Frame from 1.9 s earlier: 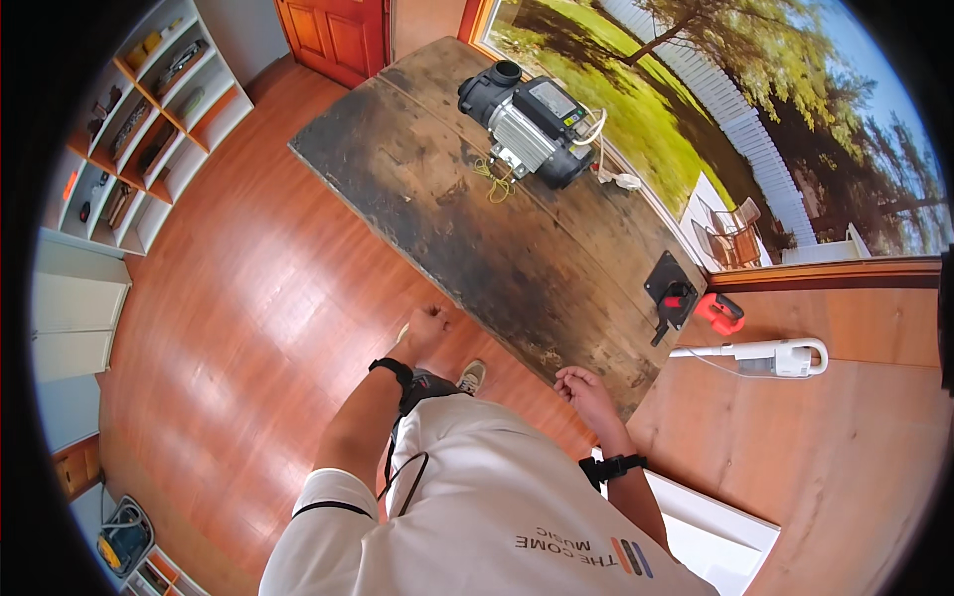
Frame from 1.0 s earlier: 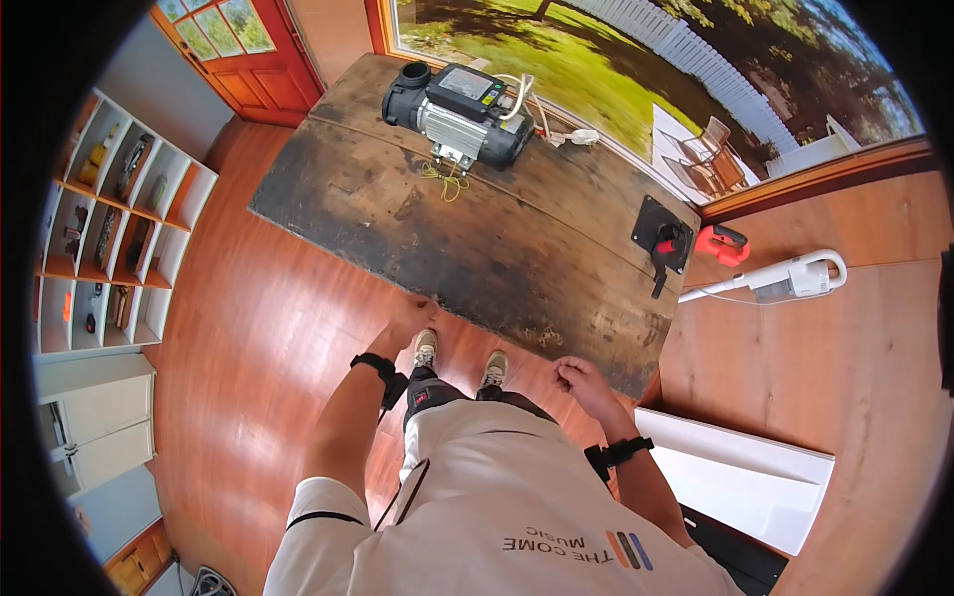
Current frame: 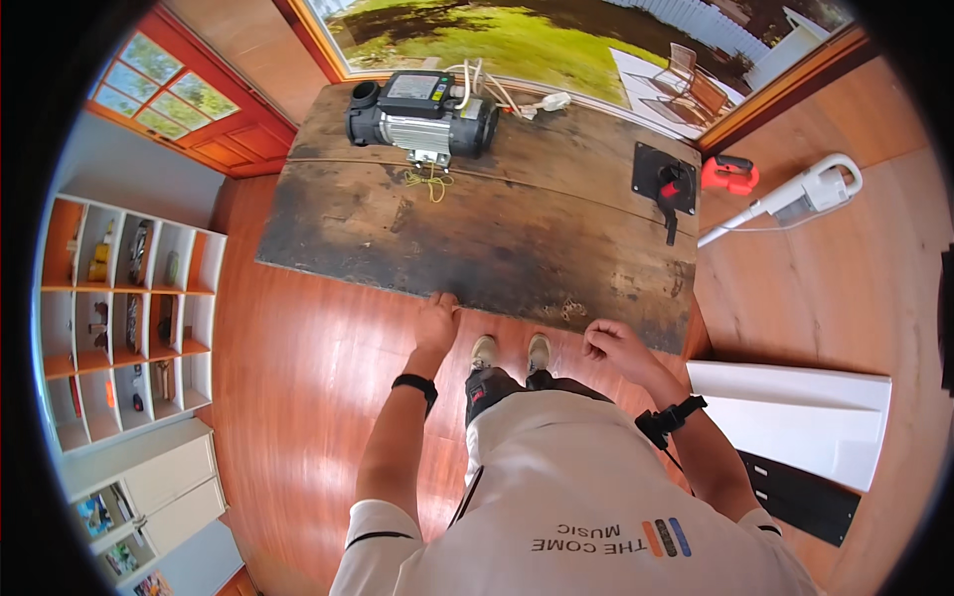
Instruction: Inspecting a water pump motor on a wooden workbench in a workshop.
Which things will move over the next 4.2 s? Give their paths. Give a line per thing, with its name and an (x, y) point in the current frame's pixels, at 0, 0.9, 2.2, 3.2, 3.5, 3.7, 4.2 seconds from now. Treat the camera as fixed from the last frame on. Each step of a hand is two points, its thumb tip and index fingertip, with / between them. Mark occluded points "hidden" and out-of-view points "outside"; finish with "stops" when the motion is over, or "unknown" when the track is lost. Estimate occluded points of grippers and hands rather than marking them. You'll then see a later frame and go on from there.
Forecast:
small metal bolt: (586, 344) (565, 363) (506, 343) (523, 354) (530, 355) (533, 354) (543, 358)
left hand: (458, 311)/(453, 301) (463, 301)/(462, 298) (501, 344)/(503, 334) (518, 359)/(518, 352) (524, 360)/(521, 355) (529, 354)/(527, 350) (533, 366)/(535, 359)
right hand: (591, 335)/(587, 343) (573, 357)/(567, 361) (519, 345)/(503, 342) (529, 350)/(523, 355) (534, 348)/(528, 354) (541, 348)/(532, 351) (549, 352)/(542, 354)

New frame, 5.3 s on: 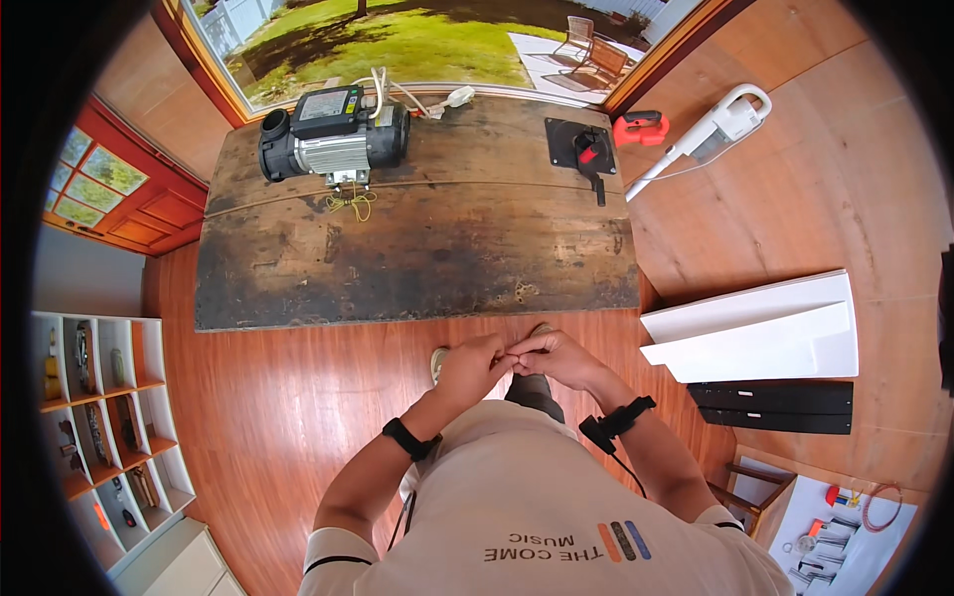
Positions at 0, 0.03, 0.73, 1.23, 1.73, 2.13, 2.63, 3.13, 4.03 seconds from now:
small metal bolt: (508, 355) (507, 355) (543, 345) (559, 325) (567, 315) (565, 313) (563, 316) (565, 322) (561, 336)
left hand: (507, 360)/(498, 358) (508, 361)/(499, 359) (413, 323)/(407, 321) (414, 320)/(405, 320) (409, 325)/(407, 320) (411, 327)/(410, 324) (414, 325)/(412, 321) (410, 322)/(408, 316) (402, 315)/(402, 314)
right hand: (521, 355)/(509, 355) (520, 357)/(508, 356) (548, 340)/(545, 345) (562, 318)/(559, 325) (571, 306)/(569, 312) (568, 305)/(566, 312) (568, 309)/(565, 315) (569, 315)/(565, 320) (565, 328)/(560, 332)

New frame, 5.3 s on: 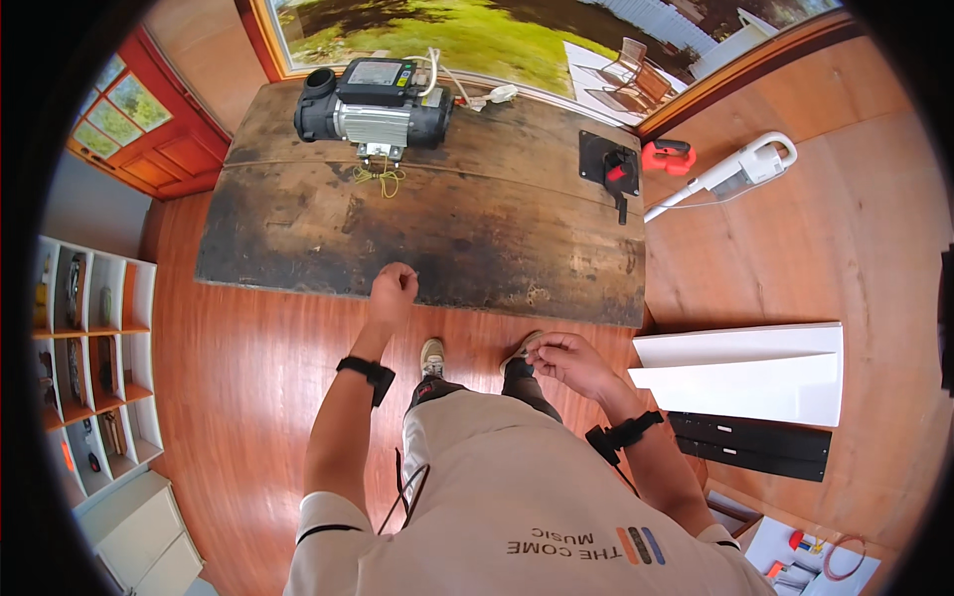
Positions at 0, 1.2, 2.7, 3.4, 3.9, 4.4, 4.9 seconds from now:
small metal bolt: (525, 353) (509, 331) (563, 332) (559, 338) (582, 333) (584, 318) (583, 314)
left hand: (412, 280)/(411, 280) (507, 344)/(506, 333) (397, 294)/(397, 291) (422, 310)/(424, 301) (469, 311)/(470, 300) stops
right hand: (541, 349)/(529, 347) (522, 322)/(517, 322) (569, 324)/(564, 325) (567, 329)/(560, 330) (588, 327)/(583, 330) (593, 318)/(588, 321) (593, 313)/(589, 316)

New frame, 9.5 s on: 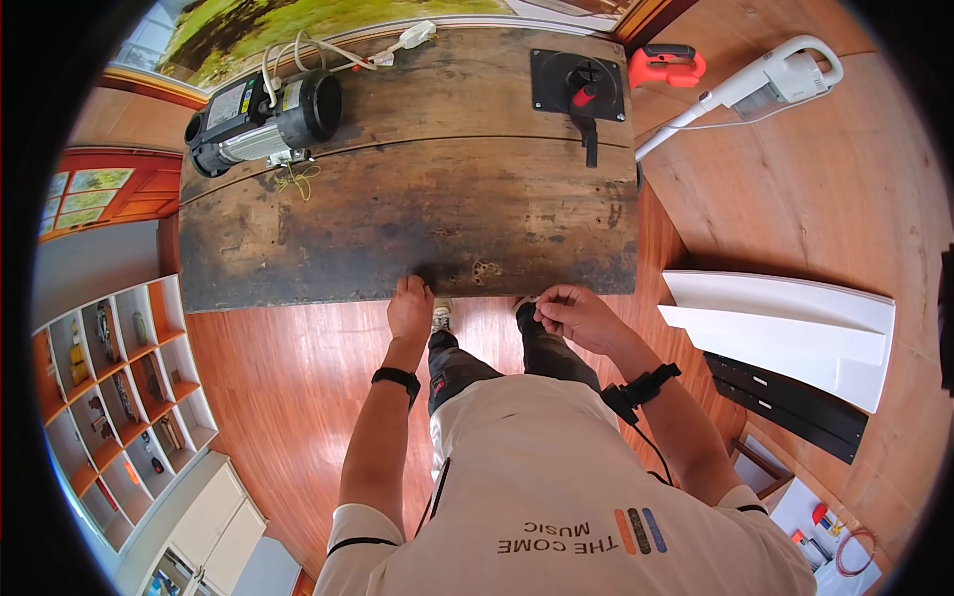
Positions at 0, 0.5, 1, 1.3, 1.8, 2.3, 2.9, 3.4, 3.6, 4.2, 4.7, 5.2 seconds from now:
small metal bolt: (532, 299) (533, 299) (531, 298) (530, 297) (530, 299) (531, 301) (524, 305) (478, 318) (464, 325) (434, 376) (421, 403) hidden
left hand: (426, 288)/(421, 285) (421, 289)/(418, 285) (422, 290)/(418, 287) (422, 292)/(420, 289) (425, 292)/(424, 290) (423, 293)/(421, 292) (427, 301)/(431, 304) (470, 318)/(475, 315) (460, 330)/(460, 325) (427, 382)/(422, 377) (422, 422)/(412, 410) (528, 464)/(531, 454)

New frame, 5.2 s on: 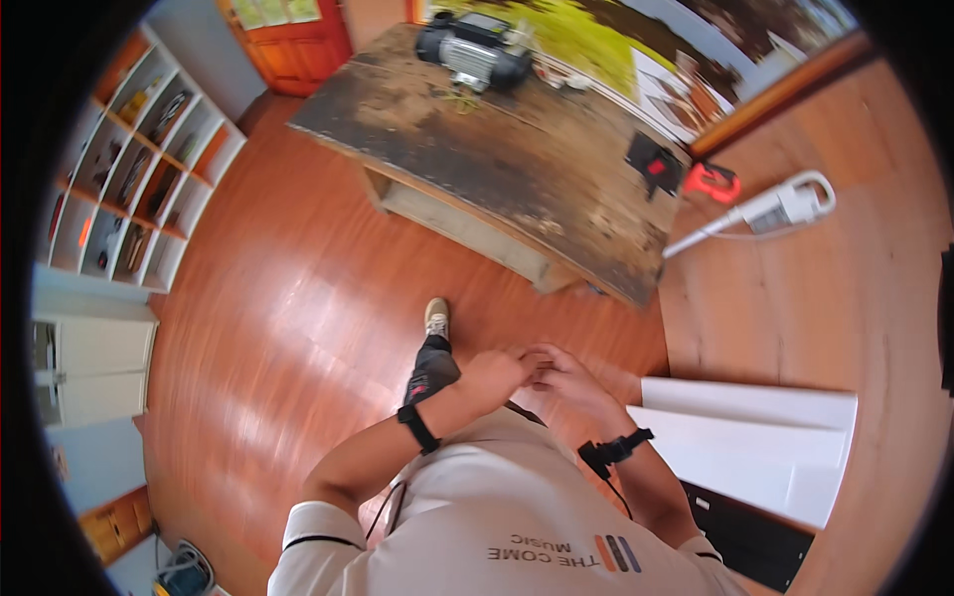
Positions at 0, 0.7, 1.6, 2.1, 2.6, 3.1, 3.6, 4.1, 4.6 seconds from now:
left hand: (527, 376)/(534, 367) (445, 391)/(441, 390) (430, 384)/(429, 381) (427, 382)/(425, 379) (441, 393)/(437, 389) (427, 356)/(423, 347) (407, 346)/(405, 335) (391, 348)/(385, 338) (394, 339)/(384, 332)
right hand: (538, 371)/(527, 351) (524, 375)/(523, 380) (528, 309)/(528, 305) (525, 312)/(524, 311) (494, 352)/(497, 349) (438, 356)/(433, 351) (419, 337)/(410, 340) (401, 334)/(397, 336) (403, 334)/(400, 338)

